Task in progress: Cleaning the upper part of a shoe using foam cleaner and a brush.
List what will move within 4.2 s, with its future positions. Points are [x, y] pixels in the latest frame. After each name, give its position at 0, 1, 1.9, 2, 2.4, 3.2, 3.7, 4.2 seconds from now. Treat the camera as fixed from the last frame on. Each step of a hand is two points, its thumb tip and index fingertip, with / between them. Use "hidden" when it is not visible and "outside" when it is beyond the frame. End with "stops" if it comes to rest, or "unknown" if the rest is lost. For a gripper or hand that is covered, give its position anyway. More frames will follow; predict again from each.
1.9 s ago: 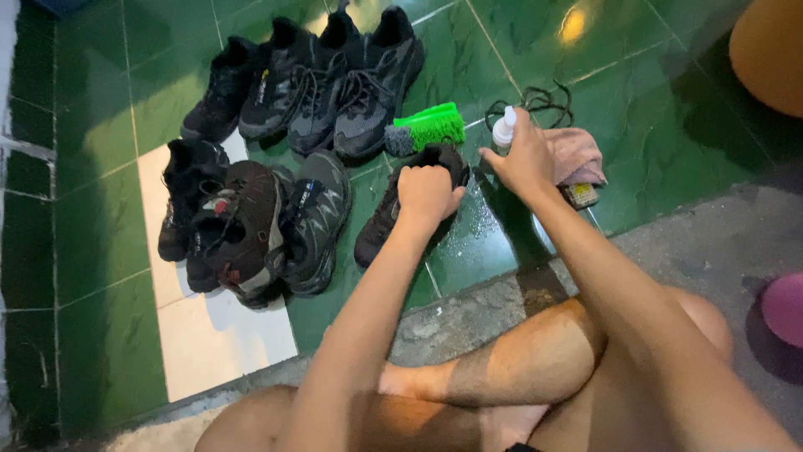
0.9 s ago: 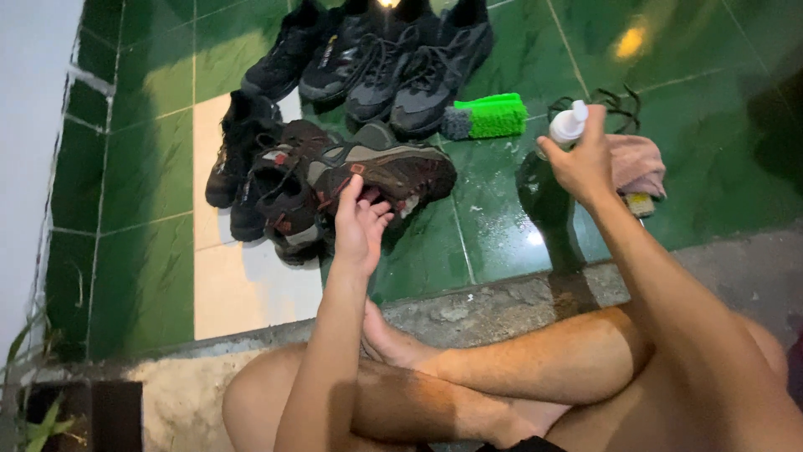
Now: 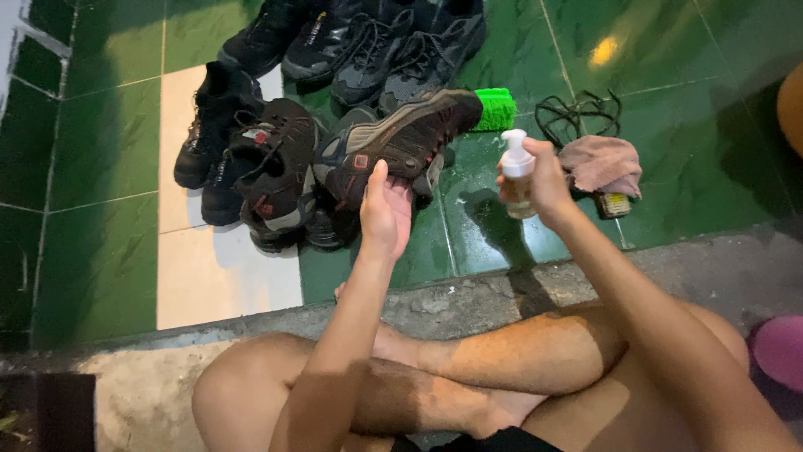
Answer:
brown hiking shoe without laces: [395, 144] [418, 188] [415, 192] [417, 188] [421, 191] [425, 185] [419, 185] [427, 188]
foam cleaner pump bottle: [517, 176] [456, 190] [469, 185] [480, 176] [474, 182] [504, 166] stops
left hand: [383, 162]/[395, 147] [464, 227]/[468, 224] [458, 222]/[455, 194] [451, 214]/[445, 188] [455, 214]/[447, 192] [436, 196]/[426, 195] [427, 192]/[413, 194] [441, 197]/[427, 196]
right hand: [524, 140]/[498, 167] [439, 170]/[475, 198] [457, 152]/[468, 191] [466, 138]/[473, 185] [456, 153]/[471, 194] [492, 128]/[494, 166] [487, 130]/[491, 170] [487, 137]/[495, 173]

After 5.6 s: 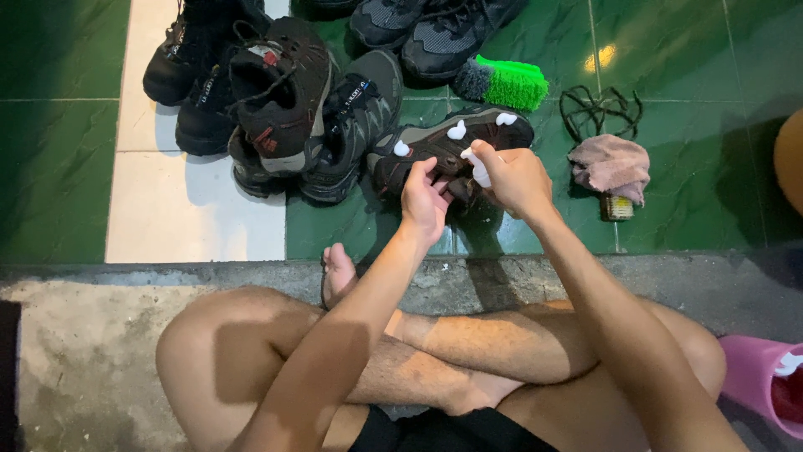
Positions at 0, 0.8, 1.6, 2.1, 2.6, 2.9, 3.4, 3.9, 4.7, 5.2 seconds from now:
foam cleaner pump bottle: [483, 175] [527, 161] [521, 155] [576, 134] [490, 174] [475, 179] [493, 172] [501, 163] [512, 155] [525, 147]
left hand: [436, 155]/[448, 156] [429, 155]/[441, 158] [439, 170]/[437, 173] [458, 183]/[449, 151] [498, 195]/[472, 163] [500, 196]/[472, 164] [511, 193]/[479, 160] [517, 188]/[486, 156] [497, 180]/[471, 152] [474, 189]/[464, 166]
right hand: [475, 149]/[491, 189] [531, 117]/[512, 160] [520, 126]/[514, 157] [586, 87]/[565, 132] [458, 163]/[487, 187] [446, 172]/[482, 187] [460, 164]/[492, 178] [476, 150]/[494, 177] [488, 137]/[510, 175] [532, 103]/[511, 150]

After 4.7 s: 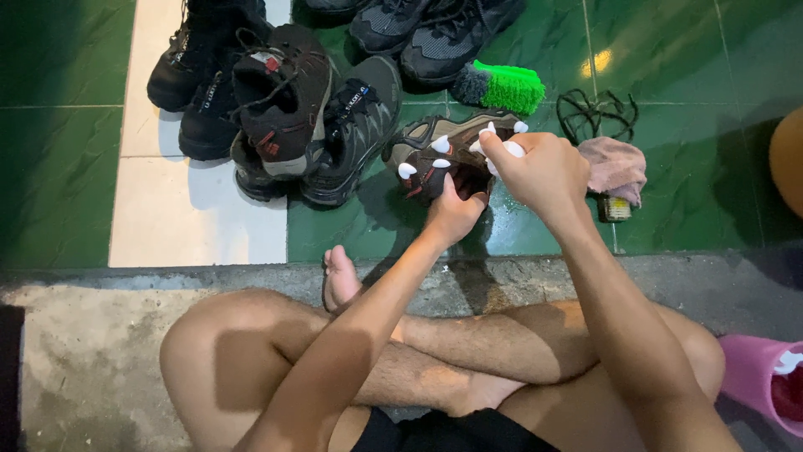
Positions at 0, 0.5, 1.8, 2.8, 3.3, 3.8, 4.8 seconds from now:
foam cleaner pump bottle: [509, 154] [522, 148] [607, 123] stops
pink cloth: [614, 168] [614, 168] [629, 160] [688, 162] stops
small wooden brush: [615, 207] [615, 207] [615, 207] [608, 185] [562, 152] [542, 134] [536, 133]
left hand: [495, 180]/[469, 153] [473, 190]/[463, 168] [456, 184]/[440, 174] [463, 191]/[450, 176] [446, 179]/[431, 158] [452, 175]/[435, 167] [445, 166]/[435, 168]
right hand: [485, 138]/[508, 175] [529, 104]/[509, 151] [610, 176]/[672, 148] [590, 181]/[620, 160] [560, 150]/[572, 158] [519, 151]/[543, 111] [498, 137]/[539, 119]

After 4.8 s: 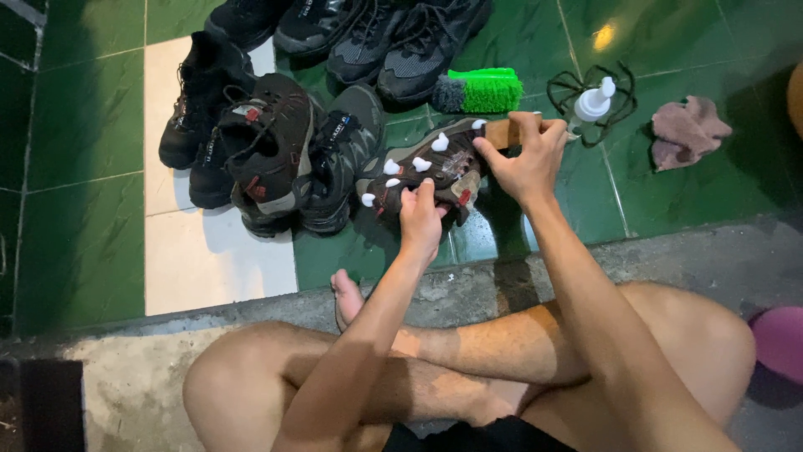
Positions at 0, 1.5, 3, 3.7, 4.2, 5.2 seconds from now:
brown hiking shoe without laces: [427, 168] [410, 182] [419, 173] [432, 172] [419, 177] [426, 179]
small wooden brush: [508, 133] [471, 140] [447, 174] [518, 147] [449, 174] [500, 143]
left hand: [432, 178]/[426, 181] [428, 195]/[432, 207] [396, 184]/[420, 188] [413, 185]/[438, 175] [404, 176]/[425, 184] [447, 181]/[428, 198]
right hand: [477, 142]/[514, 118] [439, 150]/[472, 118] [419, 182]/[453, 160] [486, 145]/[529, 144] [421, 188]/[449, 157] [474, 142]/[496, 123]

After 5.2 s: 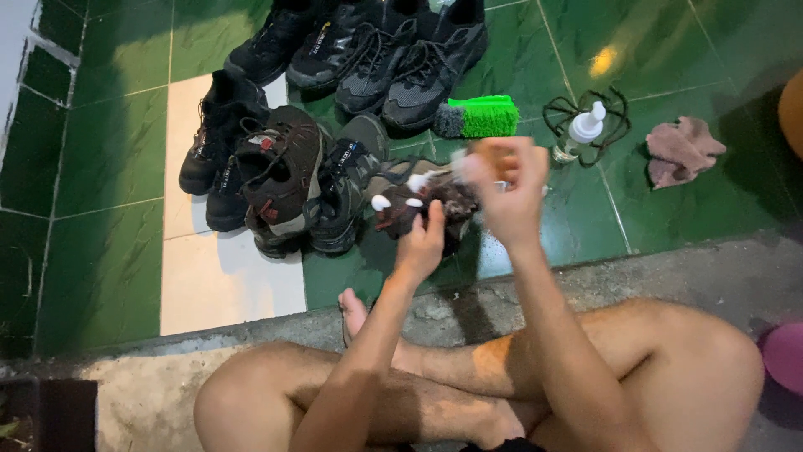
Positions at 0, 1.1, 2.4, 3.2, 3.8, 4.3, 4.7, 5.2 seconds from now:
brown hiking shoe without laces: [427, 198] [431, 198] [433, 178] [428, 182] [417, 169] [449, 170] [432, 157] [433, 160]
small wooden brush: [489, 163] [481, 175] [404, 210] [516, 172] [431, 162] [520, 134] [436, 183] [486, 135]
left hand: [445, 200]/[429, 217] [472, 215]/[466, 204] [378, 231]/[402, 198] [470, 214]/[456, 191] [470, 205]/[454, 161] [469, 208]/[463, 184] [471, 215]/[459, 180] [455, 220]/[456, 186]
right hand: [466, 163]/[487, 146] [451, 182]/[480, 151] [416, 200]/[448, 166] [498, 161]/[522, 165] [397, 211]/[414, 160] [501, 130]/[520, 117] [403, 235]/[419, 182] [448, 151]/[490, 114]

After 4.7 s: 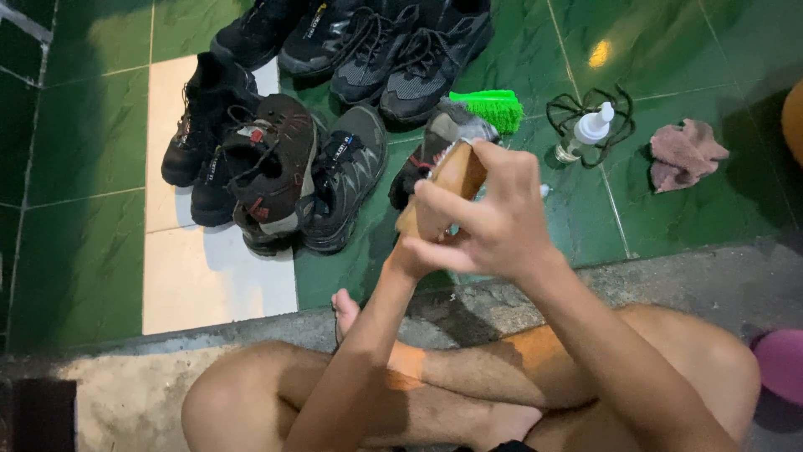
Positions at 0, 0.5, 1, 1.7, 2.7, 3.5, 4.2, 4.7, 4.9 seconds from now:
brown hiking shoe without laces: [437, 153] [440, 159] [417, 156] [430, 157] [407, 149] [418, 170] [401, 178] [415, 178] [415, 177]
small wooden brush: [445, 186] [500, 134] [503, 125] [487, 136] [452, 171] [461, 150] [497, 150] [471, 164] [487, 166]
left hand: [476, 216]/[464, 179] [461, 223]/[464, 187] [444, 215]/[423, 171] [448, 234]/[449, 188] [383, 177]/[427, 166] [457, 196]/[449, 182] [416, 193]/[412, 193] [424, 227]/[421, 240] [423, 219]/[425, 223]
right hand: [408, 240]/[428, 184] [458, 150]/[505, 111] [500, 120]/[510, 119] [458, 142]/[495, 117] [414, 192]/[456, 154] [442, 159]/[478, 123] [479, 148]/[504, 151] [448, 163]/[473, 153] [465, 163]/[492, 162]

